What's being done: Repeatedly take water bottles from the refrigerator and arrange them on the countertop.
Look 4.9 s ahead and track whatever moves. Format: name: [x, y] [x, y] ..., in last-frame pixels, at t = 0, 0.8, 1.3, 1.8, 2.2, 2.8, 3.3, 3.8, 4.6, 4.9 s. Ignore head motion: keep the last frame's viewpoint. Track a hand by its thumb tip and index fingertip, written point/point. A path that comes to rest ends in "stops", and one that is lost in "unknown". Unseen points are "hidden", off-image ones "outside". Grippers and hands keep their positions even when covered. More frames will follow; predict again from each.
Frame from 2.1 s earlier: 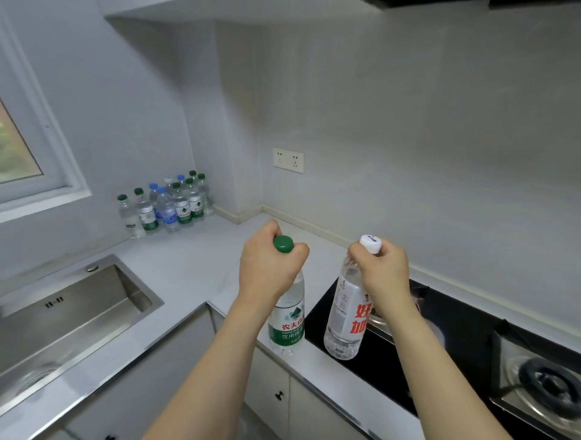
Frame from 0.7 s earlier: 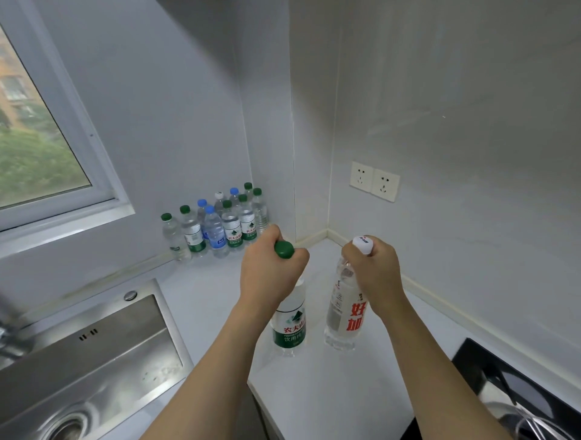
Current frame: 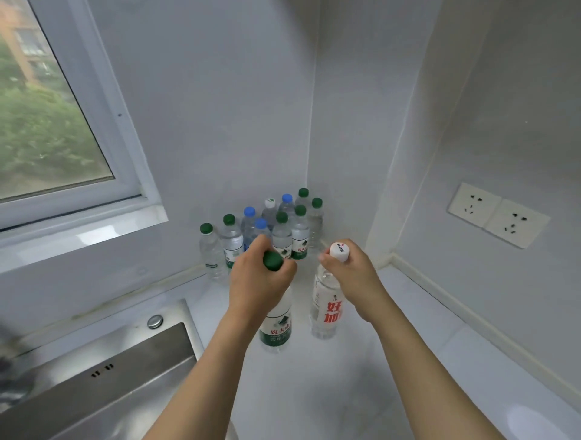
green-capped water bottle: [275, 313] [230, 301] [227, 296] [229, 280] [226, 277] [214, 275] [214, 275] hidden hidden hidden
white-capped clear bottle with red lettering: [329, 298] [242, 264] [241, 259] [241, 259] [241, 259] [241, 259] [241, 259] hidden hidden hidden
left hand: [289, 261]/[272, 264] [212, 250]/[205, 252] [212, 247]/[207, 251] [218, 240]/[212, 243] [224, 239]/[211, 241] [316, 263]/[296, 236] [538, 359]/[521, 313] outside unknown
right hand: [319, 252]/[325, 254] [228, 242]/[231, 237] [224, 243]/[232, 228] [240, 260]/[250, 242] [243, 260]/[256, 240] [342, 286]/[362, 259] outside unknown

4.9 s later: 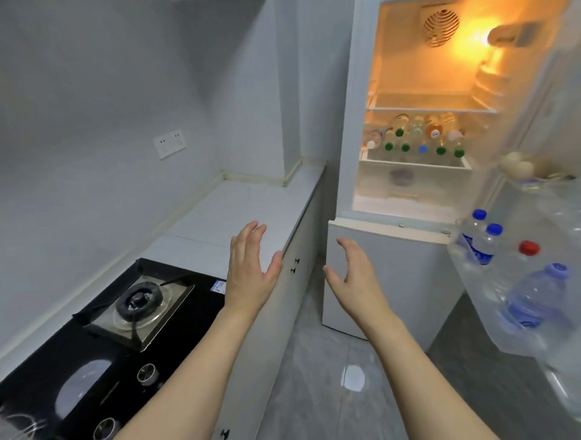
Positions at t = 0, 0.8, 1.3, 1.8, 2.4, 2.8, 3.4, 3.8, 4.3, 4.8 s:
pale blue-capped water bottle: [418, 126] [418, 126] [418, 126] [418, 126] [417, 121] [418, 124] [426, 128] [419, 129] [424, 130] [429, 135]
left hand: [278, 251]/[265, 228] [336, 172]/[329, 155] [372, 154]/[369, 142] [400, 129]/[396, 128] [403, 129]/[398, 135] [404, 130]/[397, 138] [395, 126]/[389, 132] [397, 110]/[393, 118] [411, 109]/[401, 112] [412, 116]/[403, 108]
right hand: [327, 266]/[338, 237] [370, 176]/[381, 160] [398, 154]/[412, 142] [419, 127]/[428, 128] [414, 132]/[415, 136] [412, 131]/[419, 131] [424, 127]/[434, 125] [423, 115]/[428, 117] [428, 111]/[437, 112] [442, 119]/[443, 119]

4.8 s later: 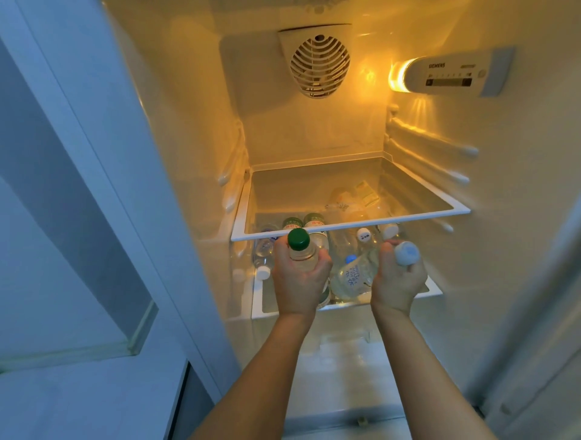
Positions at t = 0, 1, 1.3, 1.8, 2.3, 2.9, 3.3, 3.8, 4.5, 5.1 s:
green-capped water bottle: [310, 268] outside outside outside hidden hidden hidden hidden hidden hidden
pale blue-capped water bottle: [368, 270] outside outside outside outside hidden hidden hidden hidden hidden
left hand: [327, 247]/[305, 234] outside outside outside unknown
right hand: [388, 243]/[388, 243] outside outside outside unknown

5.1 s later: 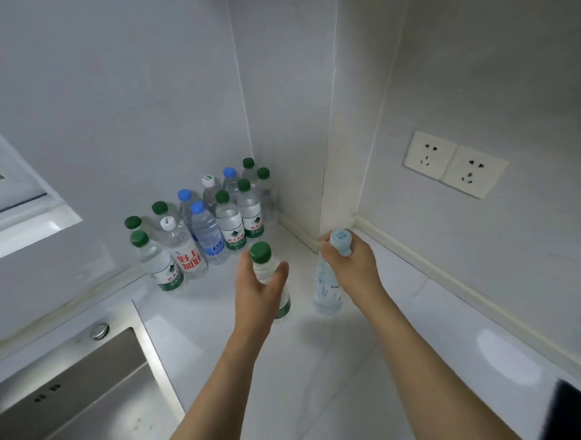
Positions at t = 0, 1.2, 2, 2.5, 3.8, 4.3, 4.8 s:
green-capped water bottle: [271, 281] [266, 220] [261, 218] [261, 218] hidden hidden hidden
pale blue-capped water bottle: [331, 275] [282, 205] [279, 209] [279, 209] hidden hidden hidden
left hand: [286, 264]/[272, 252] [266, 202]/[256, 201] [266, 204]/[250, 191] [371, 247]/[358, 220] outside unknown
right hand: [324, 244]/[325, 247] [265, 192]/[270, 190] [300, 190]/[304, 181] [433, 253]/[444, 233] unknown

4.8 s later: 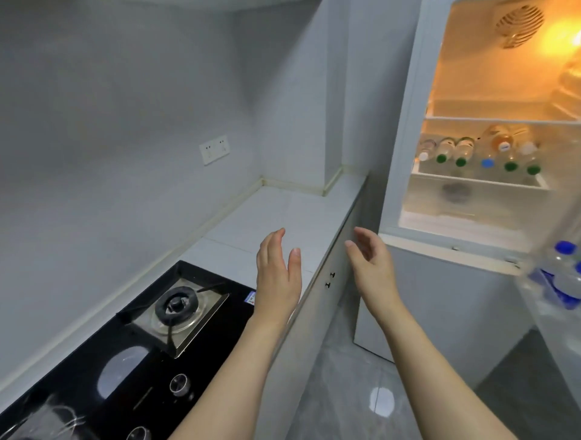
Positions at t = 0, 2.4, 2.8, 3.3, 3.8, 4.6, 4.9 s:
amber drink bottle with red lettering: [502, 142] [501, 140] [497, 138] [476, 145] [411, 191] [372, 178] [357, 181]
square clear bottle with white cap: [525, 142] [524, 133] [528, 134] [522, 140] [450, 175] [391, 179] [371, 183]
left hand: [294, 247]/[283, 228] [509, 146]/[505, 152] [499, 140]/[498, 153] [469, 132]/[463, 143] [419, 168]/[406, 175] [343, 199]/[335, 202] [320, 214]/[311, 221]
right hand: [345, 241]/[350, 227] [524, 146]/[528, 142] [531, 140]/[531, 150] [537, 140]/[536, 146] [461, 154]/[468, 159] [376, 190]/[385, 189] [345, 204]/[351, 202]

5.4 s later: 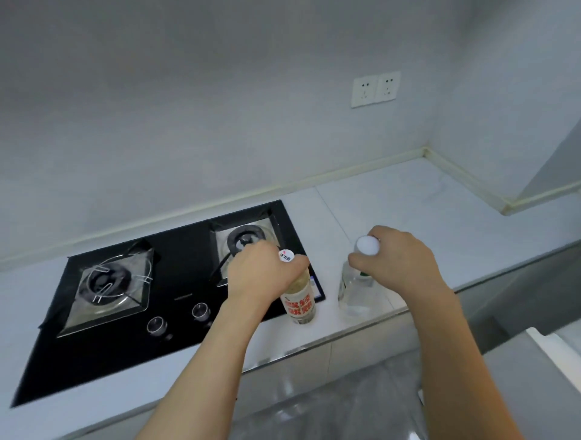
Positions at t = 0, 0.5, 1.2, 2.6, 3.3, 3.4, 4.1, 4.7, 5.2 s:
amber drink bottle with red lettering: [296, 290] [118, 353] outside outside outside outside outside outside hidden
square clear bottle with white cap: [359, 281] [174, 326] outside outside outside outside outside outside outside
left hand: [296, 258]/[275, 275] [115, 310]/[88, 335] outside outside outside outside outside outside outside
right hand: [355, 259]/[371, 256] [190, 290]/[207, 281] outside outside outside outside outside outside outside

